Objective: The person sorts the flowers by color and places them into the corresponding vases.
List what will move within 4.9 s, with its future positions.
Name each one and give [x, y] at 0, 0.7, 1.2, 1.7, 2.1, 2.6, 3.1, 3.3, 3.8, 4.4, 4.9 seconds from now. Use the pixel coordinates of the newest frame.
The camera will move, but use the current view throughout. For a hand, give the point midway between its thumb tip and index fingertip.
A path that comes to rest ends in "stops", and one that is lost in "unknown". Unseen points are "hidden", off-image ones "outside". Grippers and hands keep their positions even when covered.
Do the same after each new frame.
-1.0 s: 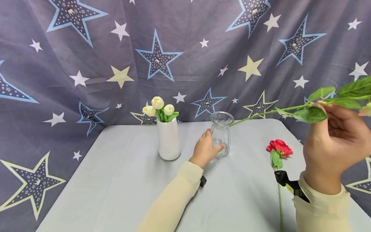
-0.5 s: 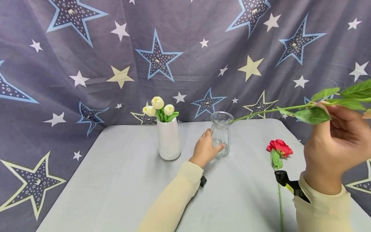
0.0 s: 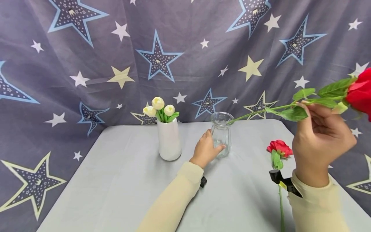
red rose with leafy stem: [345, 97] [327, 97] [307, 100] [291, 102] [281, 104] [267, 107] [257, 111] [252, 113] [240, 110] [225, 107] [216, 105]
right hand: [297, 103] [274, 106] [265, 110] [255, 112] [249, 113] [240, 115] [235, 116] [233, 117] [225, 121] [218, 125] [213, 127]

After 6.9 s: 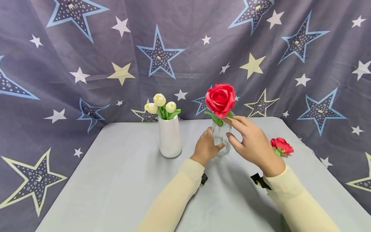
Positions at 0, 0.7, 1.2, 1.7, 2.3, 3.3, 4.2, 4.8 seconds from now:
red rose with long stem: [281, 149] [281, 149] [281, 149] [281, 149] [281, 149] [279, 147] [280, 139] [279, 127]
right hand: [220, 126] [233, 129] [241, 139] [254, 143] [272, 152] [272, 161] [272, 152] [272, 142]

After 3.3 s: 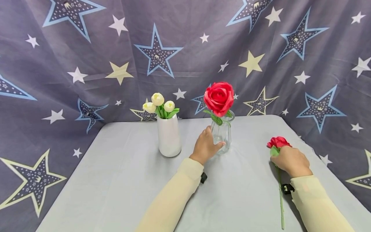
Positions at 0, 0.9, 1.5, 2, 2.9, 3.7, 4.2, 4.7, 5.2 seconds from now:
red rose with long stem: [277, 146] [277, 138] [276, 126] [276, 114] [276, 104] [282, 96] [285, 91] [301, 82] [330, 84]
right hand: [271, 159] [271, 151] [271, 140] [269, 130] [267, 120] [270, 115] [271, 110] [277, 100] [289, 98]

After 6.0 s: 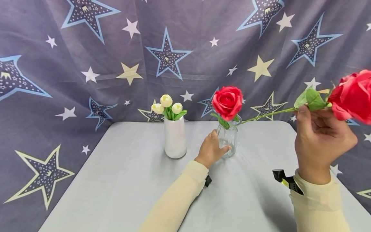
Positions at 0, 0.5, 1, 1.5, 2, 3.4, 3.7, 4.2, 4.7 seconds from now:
red rose with long stem: [342, 99] [338, 100] [317, 99] [301, 99] [289, 101] [268, 105] [266, 106] [264, 107] [260, 109]
right hand: [299, 106] [295, 106] [280, 107] [269, 109] [260, 111] [245, 117] [243, 118] [241, 120] [238, 122]

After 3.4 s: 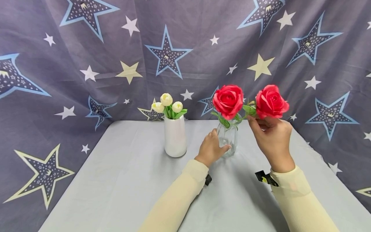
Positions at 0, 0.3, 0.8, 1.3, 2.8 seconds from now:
red rose with long stem: [268, 104] [267, 105] [264, 106] [260, 108] [256, 107]
right hand: [246, 116] [243, 117] [242, 119] [238, 121] [235, 123]

